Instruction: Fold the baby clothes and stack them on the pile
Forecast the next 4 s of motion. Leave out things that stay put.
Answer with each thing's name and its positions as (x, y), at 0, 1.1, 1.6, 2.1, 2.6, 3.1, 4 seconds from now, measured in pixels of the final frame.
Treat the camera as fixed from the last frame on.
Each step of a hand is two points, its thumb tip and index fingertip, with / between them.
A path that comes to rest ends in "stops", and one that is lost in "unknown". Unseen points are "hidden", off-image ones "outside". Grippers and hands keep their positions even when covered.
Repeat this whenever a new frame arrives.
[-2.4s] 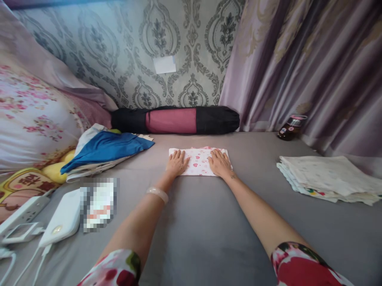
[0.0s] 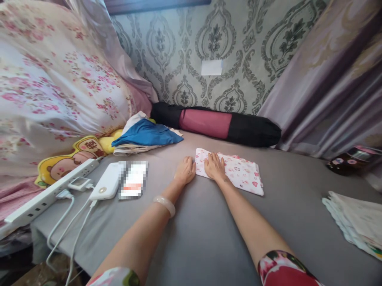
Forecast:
left hand: (195, 163)/(194, 162) (189, 163)/(192, 157) (187, 162)/(190, 156) (202, 169)/(203, 161) stops
right hand: (206, 159)/(208, 153) (196, 154)/(197, 150) (192, 160)/(195, 154) (208, 158)/(211, 153) (213, 156)/(216, 152) (218, 158)/(221, 154) (231, 160)/(238, 157)

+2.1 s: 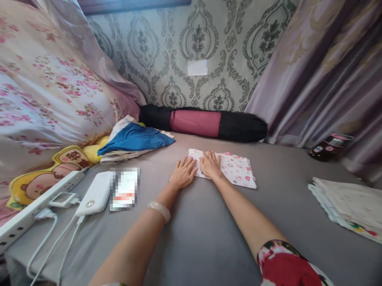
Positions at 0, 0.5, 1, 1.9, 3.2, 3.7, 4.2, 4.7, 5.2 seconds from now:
right hand: (202, 158)/(204, 152) (207, 155)/(209, 151) (212, 157)/(214, 152) (224, 158)/(231, 154) (237, 161)/(236, 166) (241, 164)/(238, 163) (231, 158)/(236, 159) (240, 165)/(236, 162) (252, 160)/(250, 156)

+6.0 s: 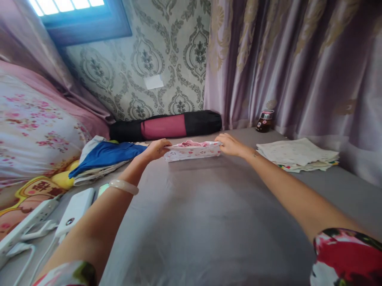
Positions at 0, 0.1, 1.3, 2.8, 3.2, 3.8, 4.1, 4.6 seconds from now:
white and pink patterned baby garment: (193, 151) (193, 153) (194, 170) stops
left hand: (169, 149)/(172, 148) (169, 153)/(172, 152) (191, 167)/(193, 160) (181, 165)/(180, 164) (174, 167)/(174, 163) (193, 171)/(192, 167) stops
right hand: (221, 146)/(214, 145) (222, 150)/(215, 149) (195, 166)/(194, 159) (206, 162)/(210, 157) (210, 163)/(212, 157) (197, 169)/(197, 163) stops

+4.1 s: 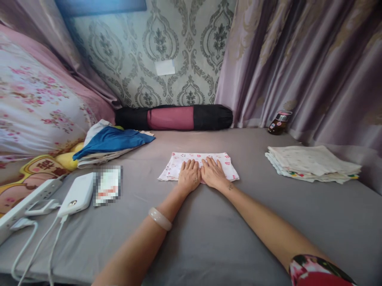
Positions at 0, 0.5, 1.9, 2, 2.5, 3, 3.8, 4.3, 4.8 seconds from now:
left hand: (199, 169)/(198, 162) (200, 168)/(198, 164) (194, 164)/(189, 158) (194, 163)/(191, 157) (197, 165)/(195, 159) (173, 161)/(174, 156) (164, 160)/(166, 155) (154, 156)/(146, 152) (166, 152)/(166, 149)
right hand: (203, 167)/(203, 160) (203, 167)/(203, 160) (213, 161)/(216, 155) (212, 160)/(214, 154) (205, 164)/(206, 158) (189, 160)/(194, 154) (179, 160)/(183, 154) (169, 159)/(173, 153) (170, 164)/(170, 154)

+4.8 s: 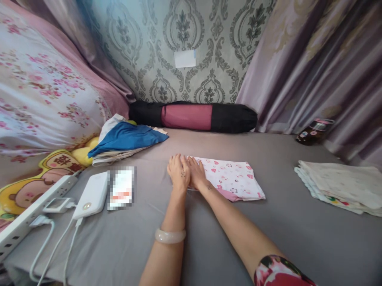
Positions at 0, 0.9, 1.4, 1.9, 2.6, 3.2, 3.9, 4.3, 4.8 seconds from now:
white and pink patterned baby garment: (220, 177) (220, 177) (220, 177) (220, 177) (220, 177) (220, 178) (220, 179) (224, 180) (282, 176)
left hand: (183, 159)/(182, 154) (200, 166)/(200, 161) (203, 170)/(202, 162) (206, 172)/(204, 164) (211, 178)/(205, 166) (192, 169)/(185, 166) (188, 170)/(185, 171) (195, 169)/(190, 168) (247, 159)/(241, 161)
right hand: (185, 170)/(185, 159) (209, 169)/(210, 160) (210, 170)/(211, 162) unknown

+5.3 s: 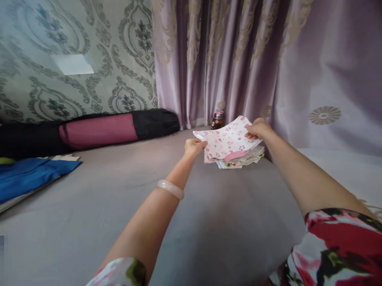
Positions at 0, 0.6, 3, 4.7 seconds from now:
white and pink patterned baby garment: (227, 142) (240, 142) (208, 148) (208, 148)
left hand: (207, 142)/(205, 145) (222, 145)/(220, 147) (150, 172)/(149, 168) outside
right hand: (246, 128)/(248, 134) (260, 132)/(259, 134) (182, 162)/(185, 156) (129, 195)/(136, 180)

